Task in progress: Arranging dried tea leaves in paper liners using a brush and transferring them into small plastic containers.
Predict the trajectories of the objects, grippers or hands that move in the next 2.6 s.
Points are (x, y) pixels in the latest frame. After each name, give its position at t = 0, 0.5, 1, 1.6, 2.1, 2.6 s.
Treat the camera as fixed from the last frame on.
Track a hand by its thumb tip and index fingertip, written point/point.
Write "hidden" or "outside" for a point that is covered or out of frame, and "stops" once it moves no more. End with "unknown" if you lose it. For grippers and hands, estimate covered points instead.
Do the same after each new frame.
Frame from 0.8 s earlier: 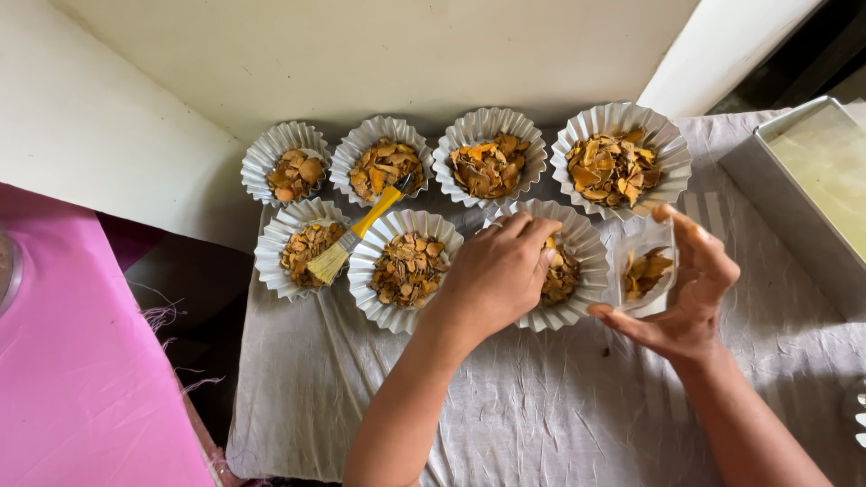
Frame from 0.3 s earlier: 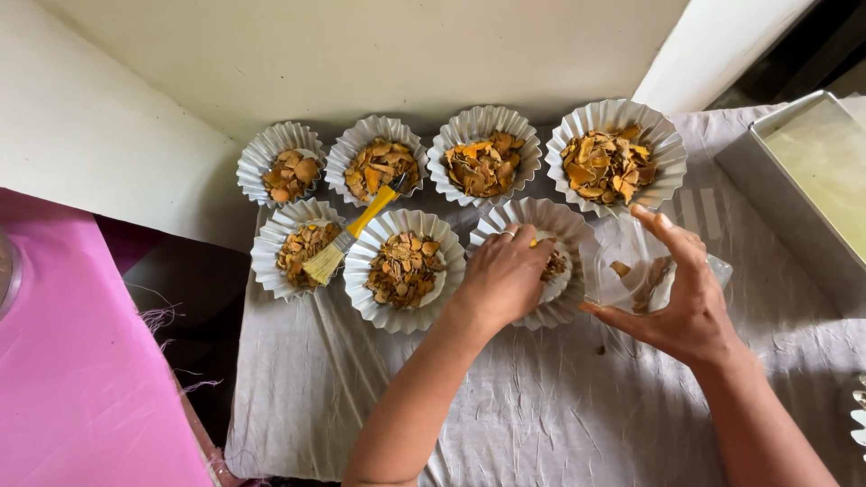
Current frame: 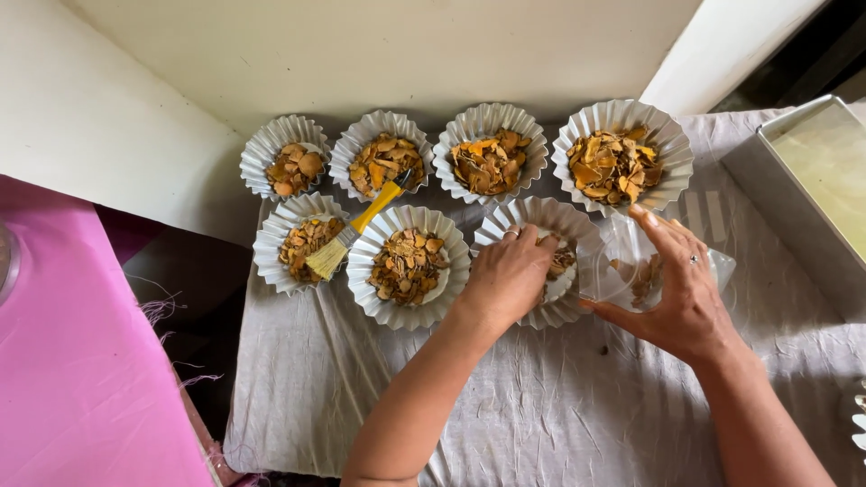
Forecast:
small clear plastic bag: (645, 271) (639, 268) (620, 272) (645, 277) (624, 276) (620, 275)
handful of dried orange-brown leaves: (556, 258) (545, 252) (581, 264) hidden hidden hidden
left hand: (528, 266)/(547, 249) (541, 273)/(542, 249) (581, 285)/(597, 227) (554, 260)/(567, 224) (496, 288)/(542, 240) (524, 258)/(547, 241)
right hand: (592, 315)/(642, 217) (586, 312)/(632, 216) (568, 308)/(614, 236) (598, 320)/(718, 233) (591, 317)/(674, 229) (581, 311)/(644, 228)

